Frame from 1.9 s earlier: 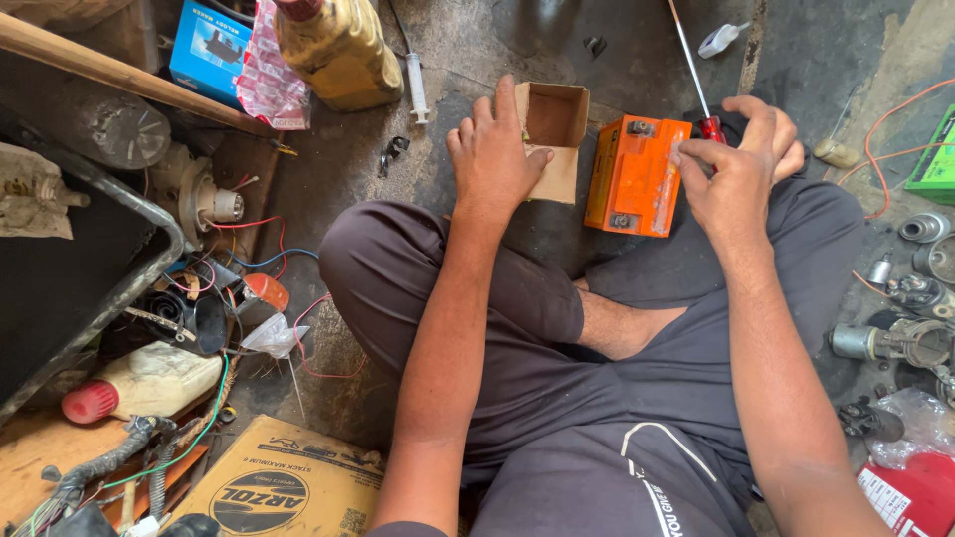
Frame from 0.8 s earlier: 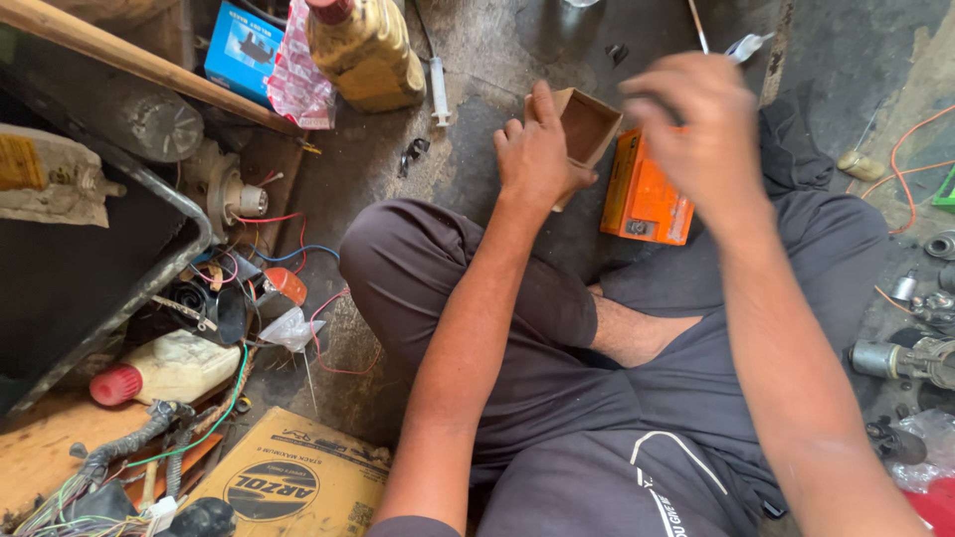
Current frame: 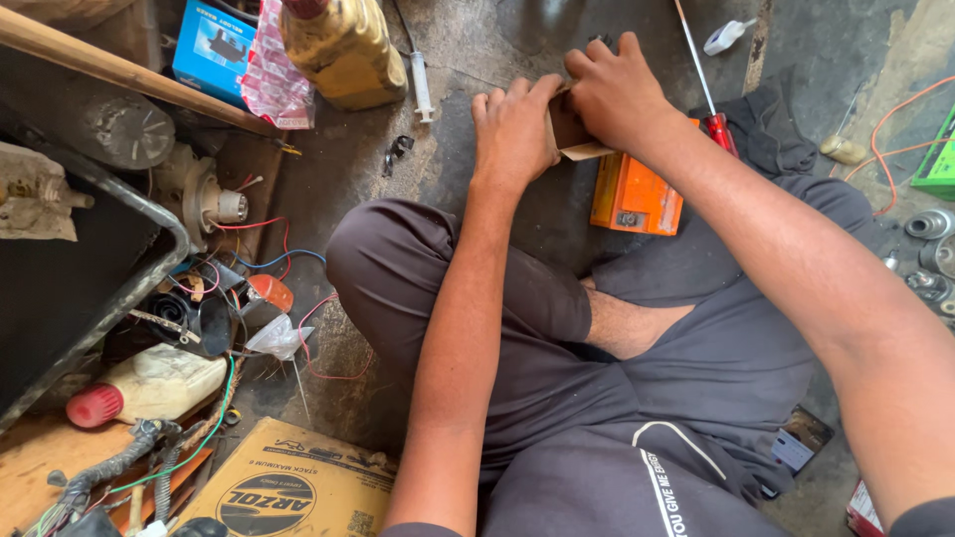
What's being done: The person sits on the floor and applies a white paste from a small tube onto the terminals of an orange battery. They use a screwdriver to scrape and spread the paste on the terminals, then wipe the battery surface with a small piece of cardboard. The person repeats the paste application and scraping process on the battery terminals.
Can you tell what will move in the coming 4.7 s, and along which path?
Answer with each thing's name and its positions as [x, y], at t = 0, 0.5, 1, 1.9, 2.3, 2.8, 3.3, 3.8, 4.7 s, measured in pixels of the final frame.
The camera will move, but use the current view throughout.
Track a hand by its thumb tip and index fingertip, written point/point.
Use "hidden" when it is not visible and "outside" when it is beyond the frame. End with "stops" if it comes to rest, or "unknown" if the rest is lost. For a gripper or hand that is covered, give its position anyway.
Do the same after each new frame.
small open cardboard box with green flap: [570, 122] [575, 115] [570, 104] stops
left hand: [552, 152]/[557, 79] [549, 153]/[556, 75] [549, 151]/[542, 68] stops
right hand: [582, 100]/[585, 101] [624, 127]/[628, 118] [676, 224]/[685, 218] [677, 218]/[683, 214] [676, 206]/[683, 204] [682, 194]/[684, 187] [687, 181]/[688, 174] [689, 167]/[690, 160] [689, 141]/[690, 136]

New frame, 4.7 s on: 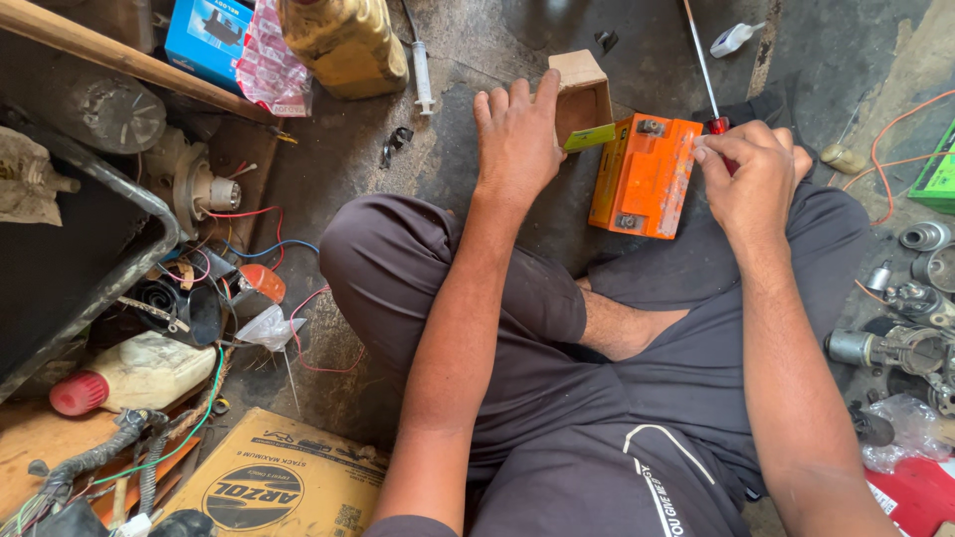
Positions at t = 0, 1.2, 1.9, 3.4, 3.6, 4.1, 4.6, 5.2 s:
small open cardboard box with green flap: [582, 103] [582, 103] [582, 103] [582, 104] [582, 103] [582, 105] [582, 107] [584, 125]
right hand: [701, 154]/[702, 149] [702, 133]/[700, 128] [697, 142]/[693, 134] [690, 160]/[693, 156] [704, 164]/[694, 153] [708, 196]/[684, 167] [662, 138]/[667, 122] [615, 147]/[607, 139]

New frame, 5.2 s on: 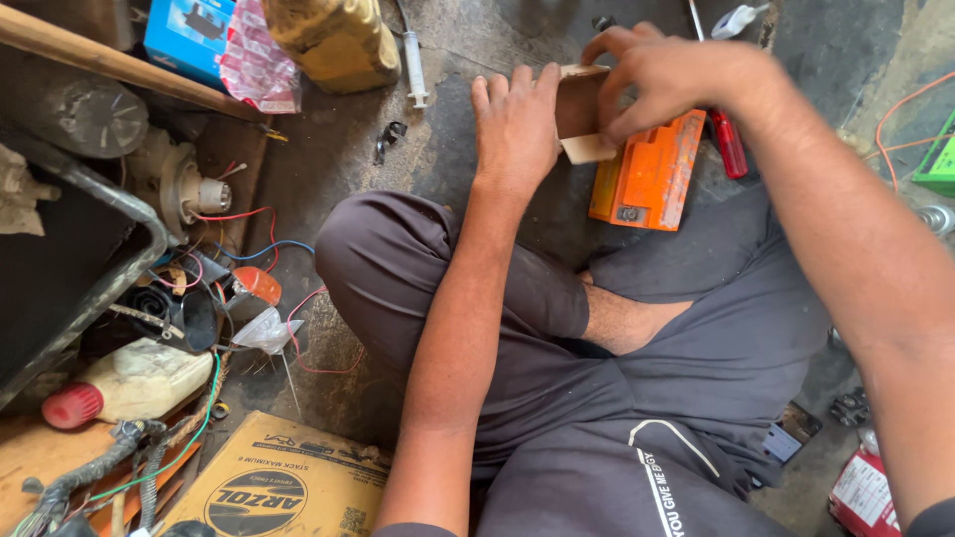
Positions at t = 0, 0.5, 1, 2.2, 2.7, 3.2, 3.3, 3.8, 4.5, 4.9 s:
left hand: [545, 125]/[551, 66] [542, 119]/[553, 67] [551, 136]/[551, 66] [551, 145]/[549, 64] stops
right hand: [614, 132]/[607, 124] [587, 89]/[591, 86] [649, 129]/[652, 117] [676, 196]/[686, 191] [671, 212]/[679, 205] [670, 226]/[672, 218] [669, 227]/[672, 219] [686, 217]/[693, 204] [629, 259]/[670, 212] [645, 227]/[692, 184]

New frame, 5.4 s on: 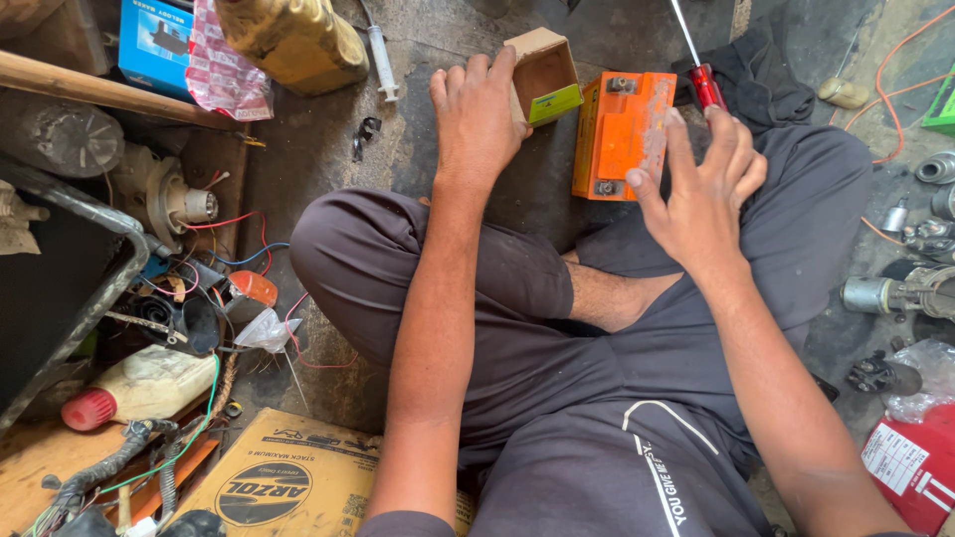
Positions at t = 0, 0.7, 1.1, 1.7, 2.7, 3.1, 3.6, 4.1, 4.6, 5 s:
small white glue bottle with nozzle: hidden hidden outside outside outside [781, 38] [752, 97] [745, 98] [739, 98] [737, 100]
right hand: [629, 178]/[670, 129] [639, 166]/[676, 120] [636, 155]/[671, 111] [743, 94]/[775, 72] outside [749, 70]/[787, 31] [731, 105]/[739, 82] [726, 105]/[733, 81] [721, 104]/[728, 80] [718, 105]/[723, 84]

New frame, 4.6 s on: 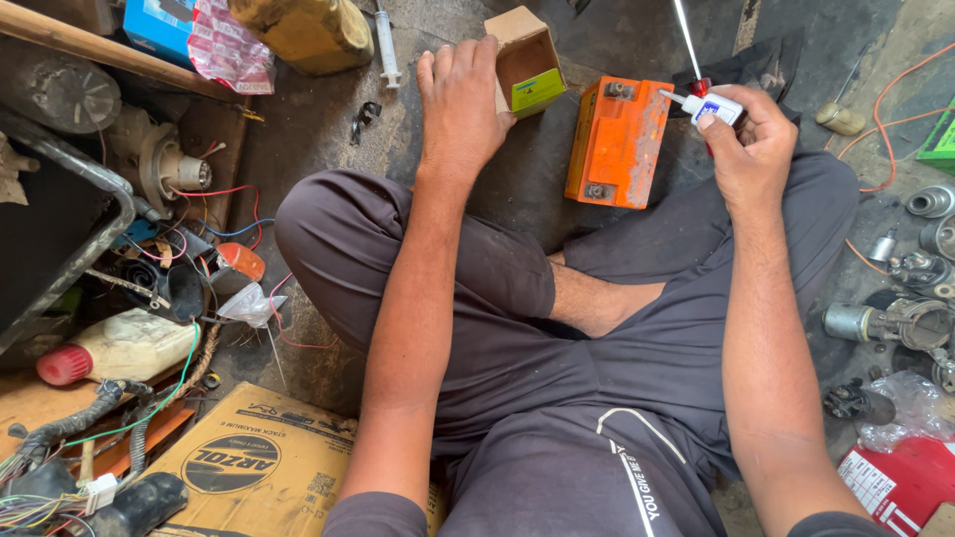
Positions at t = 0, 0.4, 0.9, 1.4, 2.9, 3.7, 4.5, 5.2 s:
small white glue bottle with nozzle: [713, 109] [710, 111] [706, 119] [704, 127] [696, 148] [693, 155] [698, 169] [695, 170]
right hand: [704, 116]/[713, 93] [702, 117]/[708, 96] [700, 124]/[704, 104] [700, 132]/[703, 112] [698, 154]/[695, 135] [697, 160]/[690, 140] [700, 173]/[696, 153] [698, 172]/[693, 154]

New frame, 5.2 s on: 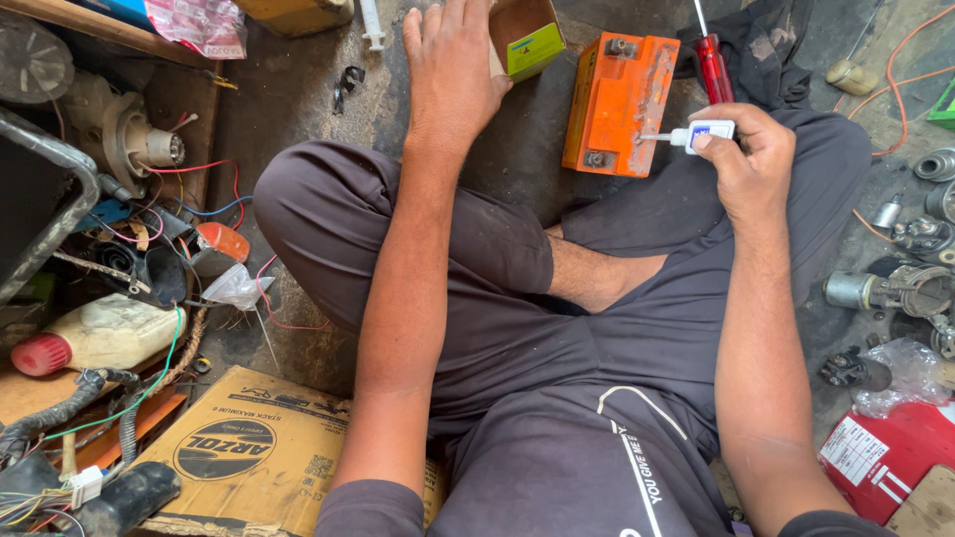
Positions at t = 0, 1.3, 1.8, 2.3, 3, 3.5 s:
small white glue bottle with nozzle: [704, 136] [696, 150] [692, 153] [722, 160] [705, 170] [715, 167]
right hand: [704, 138]/[699, 118] [698, 152]/[692, 133] [693, 159]/[685, 138] [723, 166]/[717, 143] [700, 177]/[703, 153] [713, 176]/[717, 147]

